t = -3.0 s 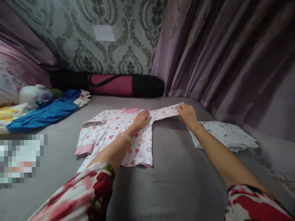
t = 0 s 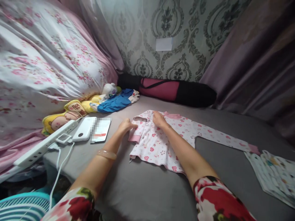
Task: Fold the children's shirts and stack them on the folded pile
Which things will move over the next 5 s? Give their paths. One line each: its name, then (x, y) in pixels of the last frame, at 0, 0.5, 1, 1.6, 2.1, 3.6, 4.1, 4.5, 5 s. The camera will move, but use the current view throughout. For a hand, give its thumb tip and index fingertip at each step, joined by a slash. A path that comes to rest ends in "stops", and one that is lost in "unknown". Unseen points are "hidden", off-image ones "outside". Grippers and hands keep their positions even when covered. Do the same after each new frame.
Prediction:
left hand: (137, 127)/(132, 128) (132, 121)/(136, 120) (129, 112)/(130, 114) (124, 103)/(121, 104) (123, 104)/(121, 104) (169, 121)/(169, 115) (201, 184)/(193, 175) (196, 178)/(193, 181) (208, 179)/(206, 182)
right hand: (155, 116)/(153, 113) (150, 115)/(151, 112) (149, 116)/(151, 113) (149, 114)/(151, 111) (148, 115)/(151, 111) (185, 122)/(186, 118) (201, 137)/(194, 135) (201, 136)/(194, 136) (202, 135)/(196, 135)

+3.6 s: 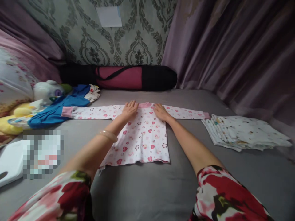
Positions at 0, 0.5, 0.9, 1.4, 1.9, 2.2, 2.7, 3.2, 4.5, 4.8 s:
left hand: (139, 111)/(139, 105) (174, 161)/(168, 155) (170, 158)/(168, 160) (180, 154)/(178, 157) (182, 156)/(177, 157) (113, 148)/(111, 149) (112, 149)/(107, 155) (105, 157)/(101, 161) (135, 117)/(134, 118) (138, 111)/(136, 105)
right hand: (155, 108)/(155, 104) (170, 118)/(165, 118) (170, 117)/(165, 118) (171, 116)/(166, 118) (173, 116)/(167, 116) (176, 133)/(179, 139) (173, 146)/(176, 147) (176, 151)/(175, 151) (151, 120)/(150, 115) (143, 111)/(145, 105)

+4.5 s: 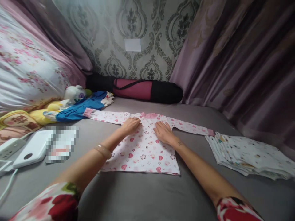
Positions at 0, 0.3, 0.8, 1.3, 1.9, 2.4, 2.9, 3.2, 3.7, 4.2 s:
left hand: (141, 124)/(139, 125) (144, 119)/(143, 114) (142, 121)/(141, 114) (136, 155)/(138, 142) (138, 157)/(142, 142) (127, 153)/(123, 141) (124, 154)/(123, 142) (130, 141)/(128, 142) (164, 123)/(167, 121) (171, 124)/(169, 120)
right hand: (155, 128)/(155, 124) (148, 119)/(150, 115) (154, 122)/(155, 116) (153, 159)/(149, 146) (140, 155)/(138, 142) (151, 160)/(150, 148) (174, 171)/(165, 160) unknown

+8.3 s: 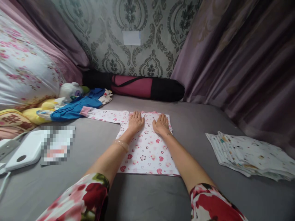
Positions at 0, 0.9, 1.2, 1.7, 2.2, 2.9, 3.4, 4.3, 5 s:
left hand: (143, 118)/(139, 113) (143, 118)/(139, 114) (144, 118)/(140, 113) (141, 118)/(141, 113) (139, 114)/(138, 111) (142, 118)/(140, 113) (135, 114)/(135, 110) unknown
right hand: (154, 120)/(161, 115) (158, 119)/(163, 115) (153, 117)/(158, 111) (149, 117)/(152, 111) (138, 121)/(138, 113) (158, 117)/(163, 113) (161, 118)/(166, 114) (126, 117)/(127, 114) (135, 111)/(133, 109)

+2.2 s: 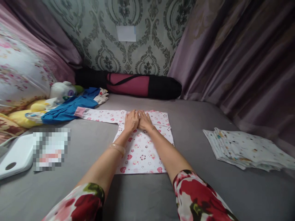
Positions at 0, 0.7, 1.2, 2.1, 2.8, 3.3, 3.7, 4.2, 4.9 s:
right hand: (136, 120)/(136, 112) (157, 116)/(161, 112) (160, 116)/(165, 112) (124, 116)/(125, 113) (133, 110)/(131, 108) (164, 108)/(153, 108) (157, 111)/(156, 111) (162, 117)/(162, 116) (142, 119)/(144, 113)

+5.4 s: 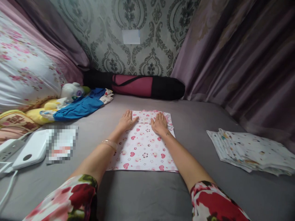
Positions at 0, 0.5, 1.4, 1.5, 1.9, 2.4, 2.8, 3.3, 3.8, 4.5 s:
white children's shirt with pink hearts: (146, 139) (146, 139) (147, 139) (147, 140) (147, 139) (146, 138) (147, 138) (146, 140) (146, 137) (147, 131)
left hand: (138, 117)/(132, 112) (137, 118)/(131, 112) (144, 117)/(143, 112) (141, 116)/(139, 111) (138, 116)/(135, 111) (138, 121)/(134, 113) (141, 154)/(143, 139) (146, 171)/(144, 172) (145, 164)/(143, 165) (116, 133)/(117, 135)
right hand: (152, 119)/(159, 114) (155, 119)/(163, 114) (154, 114)/(153, 111) (156, 113)/(155, 110) (159, 116)/(159, 111) (160, 120)/(161, 114) (162, 150)/(159, 139) (170, 174)/(163, 169) (175, 166)/(168, 163) (177, 139)/(174, 138)

